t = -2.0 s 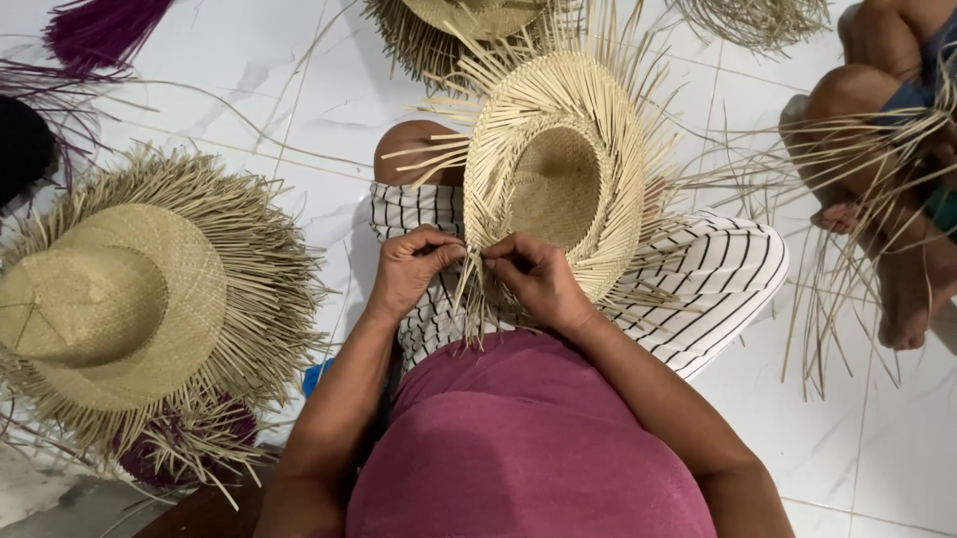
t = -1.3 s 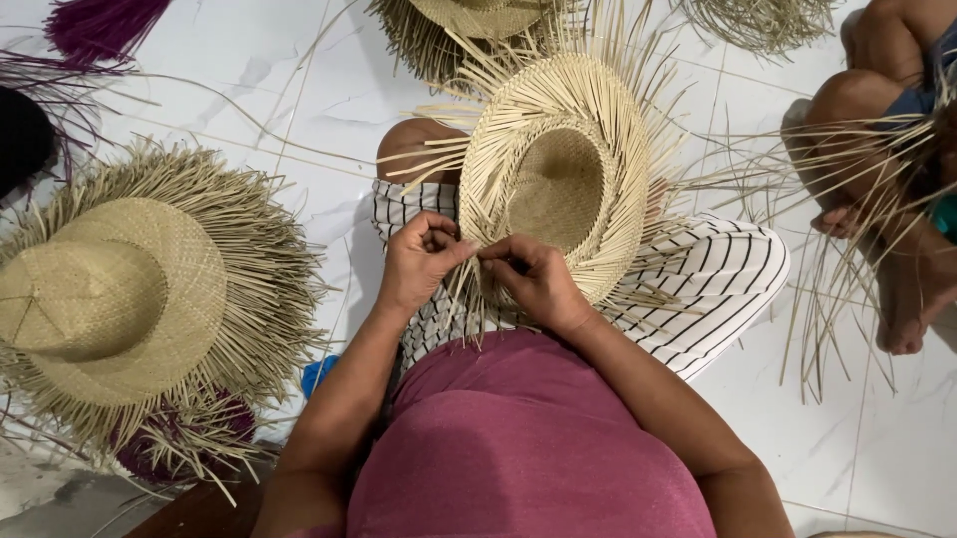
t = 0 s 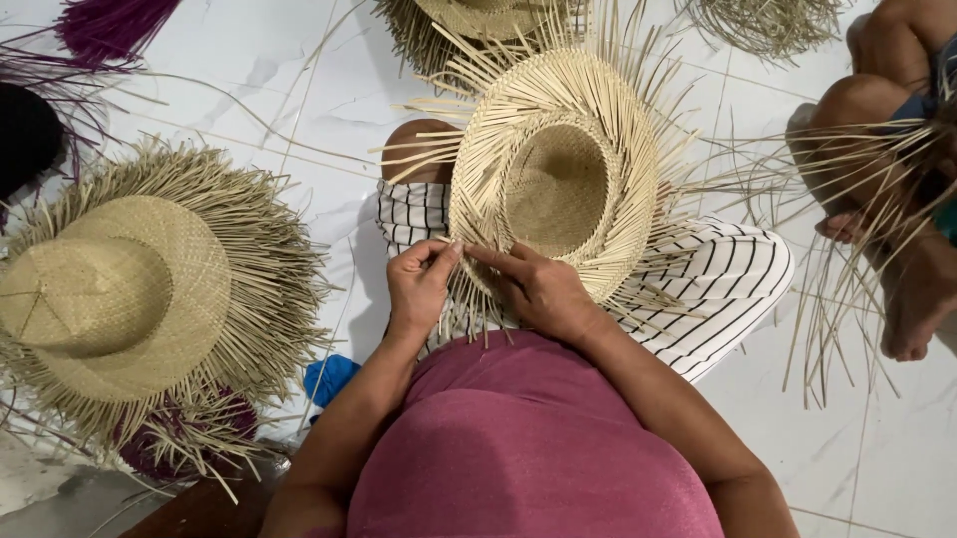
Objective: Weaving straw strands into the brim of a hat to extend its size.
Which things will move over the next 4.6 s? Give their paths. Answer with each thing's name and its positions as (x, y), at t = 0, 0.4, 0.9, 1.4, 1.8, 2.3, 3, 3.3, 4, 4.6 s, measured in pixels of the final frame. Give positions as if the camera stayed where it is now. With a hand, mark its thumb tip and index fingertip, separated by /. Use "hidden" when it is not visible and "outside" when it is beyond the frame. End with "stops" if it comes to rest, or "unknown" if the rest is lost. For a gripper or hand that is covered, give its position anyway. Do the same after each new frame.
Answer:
left hand: (460, 242)/(463, 256) (454, 240)/(456, 251) (454, 239)/(450, 241) (449, 236)/(451, 251) (450, 238)/(453, 243) (455, 241)/(457, 241) (457, 242)/(461, 242) (469, 251)/(462, 243) (474, 247)/(468, 247) (463, 266)/(469, 244)
right hand: (503, 280)/(470, 250) (516, 285)/(482, 263) (526, 292)/(496, 273) (524, 296)/(493, 278) (560, 257)/(540, 217) (513, 284)/(482, 266) (516, 287)/(484, 264) (516, 285)/(486, 266) (511, 285)/(489, 267) (511, 276)/(488, 271)

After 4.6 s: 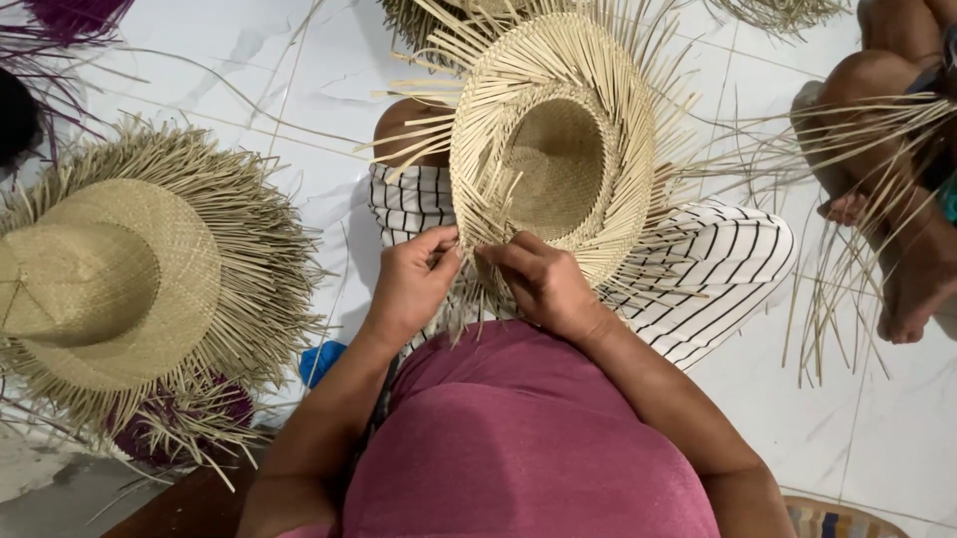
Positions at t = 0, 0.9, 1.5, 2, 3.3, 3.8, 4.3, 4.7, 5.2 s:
left hand: (456, 252)/(462, 229) (452, 284)/(472, 239) (460, 239)/(474, 232) (430, 341)/(431, 348) (463, 242)/(460, 239) (470, 240)/(453, 229) (428, 227)/(416, 227) (472, 242)/(469, 251) (458, 237)/(459, 247)
right hand: (505, 262)/(482, 257) (499, 256)/(489, 247) (496, 257)/(488, 251) (493, 259)/(483, 252) (491, 259)/(481, 253) (492, 262)/(482, 256) (492, 261)/(476, 246) (491, 261)/(470, 248) (518, 282)/(479, 252)

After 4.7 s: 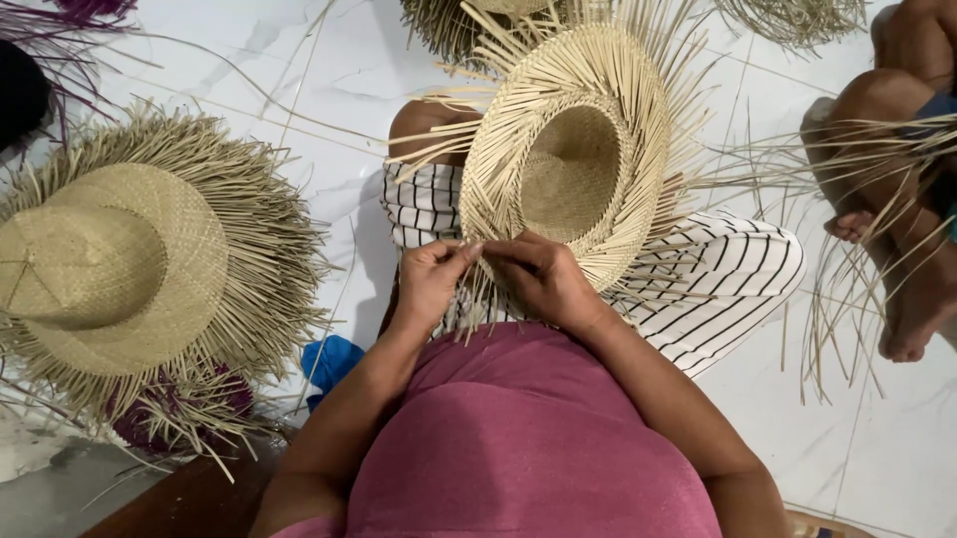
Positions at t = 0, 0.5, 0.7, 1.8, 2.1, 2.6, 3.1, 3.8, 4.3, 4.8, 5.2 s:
left hand: (482, 244)/(479, 253) (468, 238)/(469, 248) (466, 238)/(466, 244) (473, 241)/(473, 243) (473, 240)/(470, 236) (470, 238)/(468, 238) (477, 239)/(473, 242) (469, 256)/(477, 239) (472, 245)/(481, 227) (470, 251)/(491, 240) (479, 270)/(485, 210)
right hand: (501, 263)/(481, 249) (527, 285)/(490, 254) (538, 290)/(505, 259) (538, 292)/(508, 270) (537, 273)/(508, 251) (522, 275)/(494, 255) (522, 274)/(497, 257) (517, 270)/(499, 267) (514, 265)/(499, 254) (524, 266)/(513, 266) (516, 258)/(506, 249)

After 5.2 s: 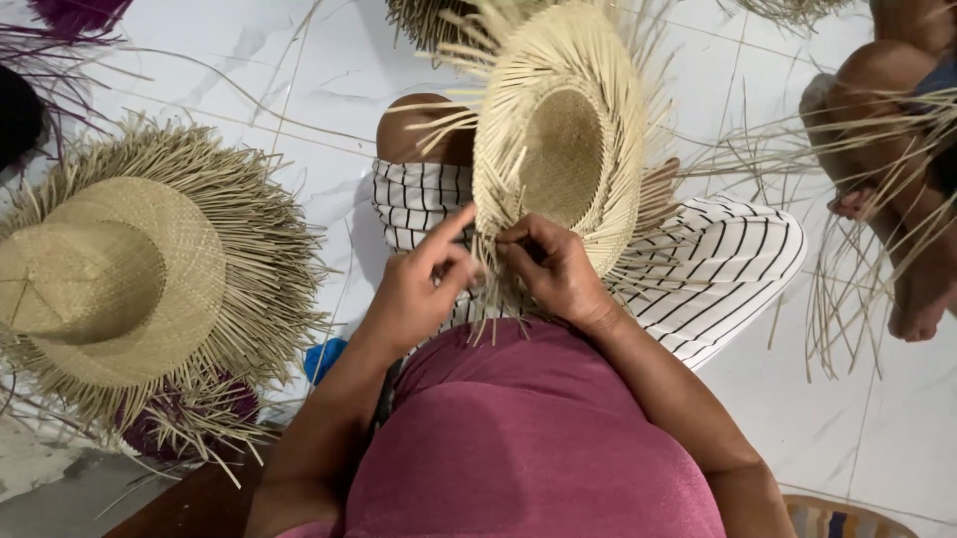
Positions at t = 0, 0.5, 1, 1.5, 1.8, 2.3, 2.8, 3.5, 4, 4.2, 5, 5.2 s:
pale unfinished straw hat: (559, 145) (571, 152) (567, 154) (568, 151) (567, 152) (565, 154) (566, 153) (560, 155) (555, 144) (546, 134) stops
left hand: (470, 265)/(474, 204) (466, 245)/(476, 234) (475, 241)/(485, 238) (476, 239)/(477, 240) (473, 240)/(473, 239) (474, 244)/(474, 242) (473, 243)/(473, 240) (459, 239)/(449, 227) (430, 193)/(423, 218) (423, 174)/(416, 189) (406, 172)/(412, 180) (423, 186)/(421, 183)
right hand: (509, 252)/(499, 243) (507, 255)/(501, 247) (504, 260)/(500, 252) (506, 256)/(503, 248) (503, 259)/(501, 251) (505, 262)/(502, 254) (505, 262)/(500, 254) (500, 260)/(487, 247) (449, 222)/(435, 207) (438, 203)/(420, 188) (464, 219)/(425, 184) (471, 224)/(428, 186)

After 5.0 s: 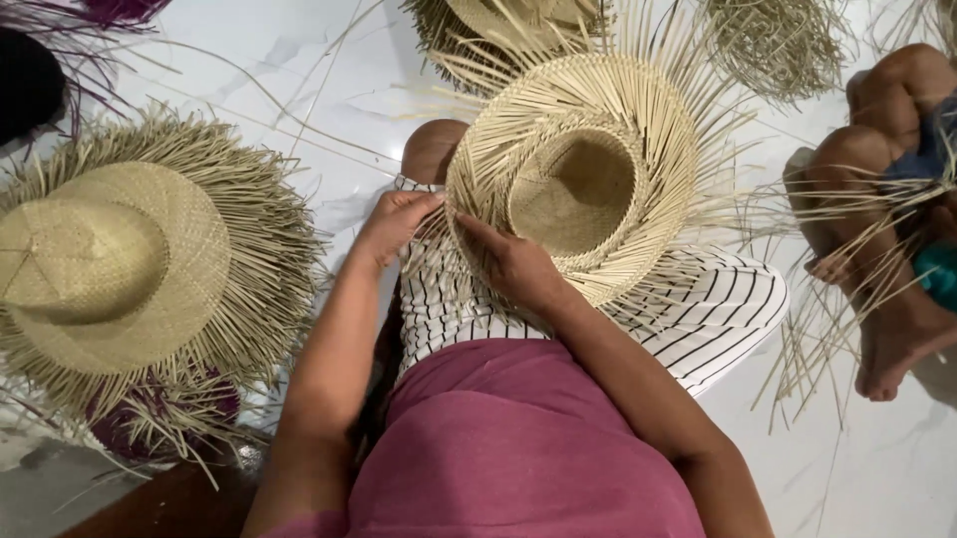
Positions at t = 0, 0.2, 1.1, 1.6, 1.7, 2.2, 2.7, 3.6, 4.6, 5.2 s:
pale unfinished straw hat: (573, 181) (572, 180) (582, 176) (584, 174) (584, 177) (585, 176) (587, 179) (591, 185) (596, 184) (603, 186)
left hand: (437, 199)/(441, 207) (452, 214)/(450, 211) (462, 218)/(459, 210) (463, 216)/(459, 207) (462, 217)/(458, 207) (466, 220)/(462, 213) (474, 228)/(478, 225) (485, 282)/(501, 229) (481, 317)/(484, 322) (489, 229)/(514, 226)
right hand: (490, 251)/(458, 213) (496, 256)/(461, 215) (489, 250)/(477, 232) (504, 248)/(481, 230) (504, 253)/(481, 231) (502, 256)/(481, 237) (515, 260)/(499, 243) (525, 250)/(522, 241) (529, 255)/(523, 246) (532, 255)/(527, 247)

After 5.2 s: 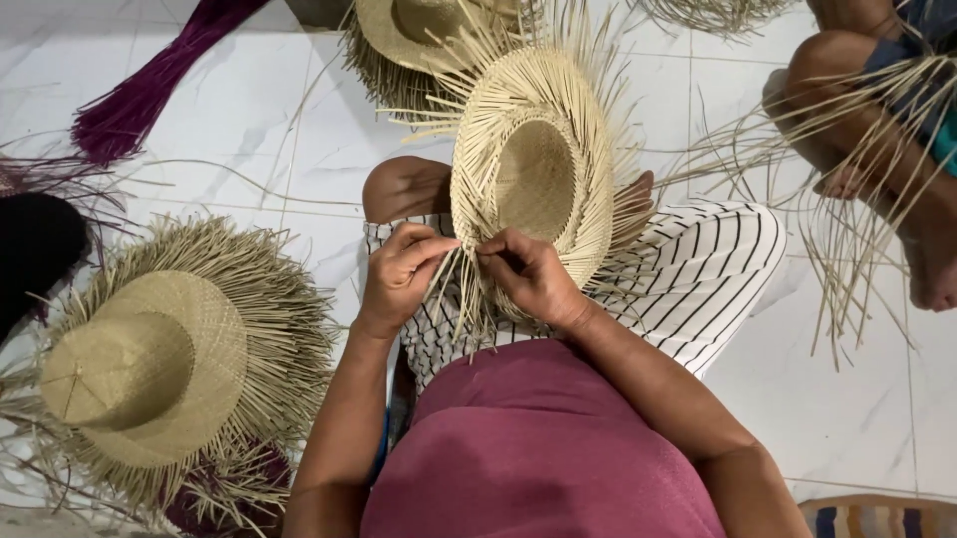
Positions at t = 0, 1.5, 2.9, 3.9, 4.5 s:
left hand: (439, 248)/(457, 238) (444, 270)/(452, 271) (442, 266)/(447, 252) (457, 257)/(457, 257) (433, 334)/(446, 331)

